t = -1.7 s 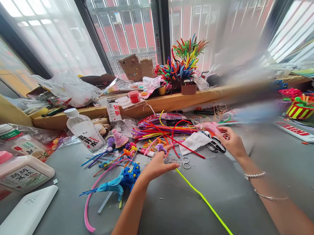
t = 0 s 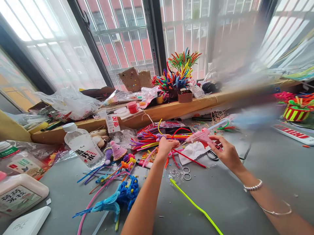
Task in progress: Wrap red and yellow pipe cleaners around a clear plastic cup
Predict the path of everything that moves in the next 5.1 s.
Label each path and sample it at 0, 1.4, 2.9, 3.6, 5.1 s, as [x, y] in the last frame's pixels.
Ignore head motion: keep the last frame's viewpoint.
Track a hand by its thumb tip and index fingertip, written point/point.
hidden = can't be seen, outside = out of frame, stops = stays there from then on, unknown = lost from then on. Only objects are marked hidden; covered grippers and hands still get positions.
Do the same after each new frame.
pink hot glue gun: [203, 136] [215, 129] [206, 135] stops
left hand: [180, 140]/[173, 135] [165, 130]/[157, 127] [180, 128]/[178, 127] [183, 130]/[178, 127] [184, 133]/[184, 135]
right hand: [209, 143]/[209, 138] [219, 135]/[219, 131] [212, 141]/[213, 136] stops

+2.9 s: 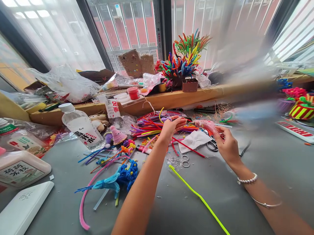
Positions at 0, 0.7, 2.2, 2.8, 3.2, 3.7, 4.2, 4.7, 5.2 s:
pink hot glue gun: [209, 127] [207, 127] [208, 128] [210, 126] [223, 120] [218, 123] [214, 124] stops
left hand: [182, 118]/[180, 116] [185, 120]/[180, 116] [186, 123]/[185, 125] [187, 126]/[188, 128] [186, 131]/[187, 135] [180, 126]/[179, 127] [192, 121]/[193, 121] [193, 122]/[194, 122] [193, 123]/[193, 124]
right hand: [214, 132]/[215, 128] [214, 132]/[214, 128] [213, 132]/[213, 127] [213, 130]/[212, 137] [230, 126]/[224, 132] [222, 127]/[219, 133] [219, 127]/[216, 135] stops

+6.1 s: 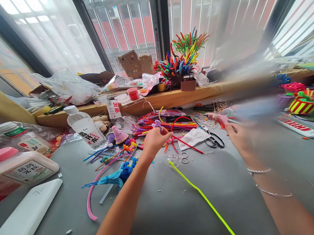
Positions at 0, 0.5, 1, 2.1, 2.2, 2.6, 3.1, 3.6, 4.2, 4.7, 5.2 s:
yellow pipe cleaner: [201, 193] [201, 193] [201, 193] [197, 190] [196, 189] [206, 180] [201, 179] [212, 180] [197, 169] [195, 175] [195, 176]
clear plastic cup: [174, 160] [174, 160] [174, 160] [174, 160] [174, 160] [170, 150] [170, 147] [170, 147] [163, 143] [159, 143] [159, 143]
pink hot glue gun: [220, 119] [218, 124] [218, 124] [215, 135] [218, 140] stops
red pipe cleaner: [185, 143] [185, 143] [185, 143] [185, 143] [185, 143] [185, 143] [185, 143] [185, 143] [172, 135] [169, 131] [150, 144]
right hand: [226, 123]/[224, 126] [223, 126]/[222, 132] [223, 125]/[220, 130] [200, 140]/[199, 142] [186, 150]/[186, 152] [173, 155]/[177, 159] [176, 159]/[179, 165] [179, 156]/[182, 163] [179, 144]/[176, 136] [187, 138]/[185, 139] [174, 156]/[177, 161]

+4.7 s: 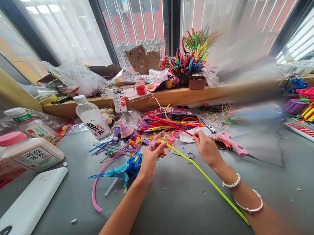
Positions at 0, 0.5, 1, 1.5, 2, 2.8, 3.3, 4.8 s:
yellow pipe cleaner: [204, 174] [203, 175] [201, 175] [208, 185] [180, 153] [195, 160] [195, 158] [188, 154]
red pipe cleaner: [178, 127] [161, 138] [163, 142] [163, 142] [162, 141] [162, 142] [162, 143] [166, 145]
left hand: [168, 143]/[164, 144] [168, 143]/[163, 142] [162, 140]/[161, 140] [162, 140]/[161, 140] [161, 138]/[160, 141] [159, 139]/[161, 141] [159, 139]/[160, 141] [158, 141]/[158, 142]
right hand: [195, 136]/[193, 138] [182, 153]/[184, 159] [184, 157]/[189, 164] [177, 161]/[176, 150] [183, 153]/[181, 159] [181, 156]/[183, 164] [181, 152]/[185, 161] [181, 157]/[173, 146]

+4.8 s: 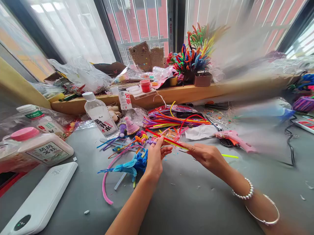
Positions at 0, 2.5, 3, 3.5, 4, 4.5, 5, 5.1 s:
yellow pipe cleaner: [194, 151] [212, 177] [213, 176] [216, 179] stops
pink hot glue gun: [234, 138] [231, 134] [227, 130] [221, 136] [220, 133] [217, 129] [234, 120] [233, 120]
red pipe cleaner: [173, 142] [206, 153] stops
translucent glue stick: hidden hidden hidden [236, 122] [237, 113] [229, 100] [260, 119] [259, 118]
left hand: [164, 137]/[164, 139] [173, 138]/[169, 140] stops
right hand: [189, 153]/[180, 142] [228, 140]/[234, 143] [221, 136]/[230, 140] [218, 136]/[225, 143] [219, 136]/[226, 138] [220, 133]/[222, 127] [227, 123]/[234, 132] [224, 125]/[234, 132]

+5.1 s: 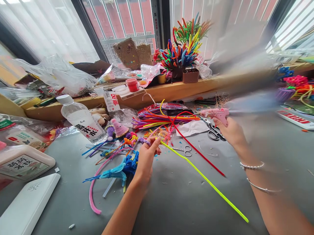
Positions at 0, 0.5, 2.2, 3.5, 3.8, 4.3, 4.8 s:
yellow pipe cleaner: [203, 176] [203, 175] [211, 182] [221, 184] stops
pink hot glue gun: [218, 115] [212, 116] hidden [202, 121] [197, 123] stops
translucent glue stick: [241, 112] [236, 111] hidden [197, 175] [196, 176] stops
left hand: [161, 138]/[159, 141] [161, 138]/[159, 140] [169, 144]/[165, 143] [207, 138]/[209, 143] [206, 138]/[205, 144] [203, 137]/[203, 142] [202, 135]/[202, 142]

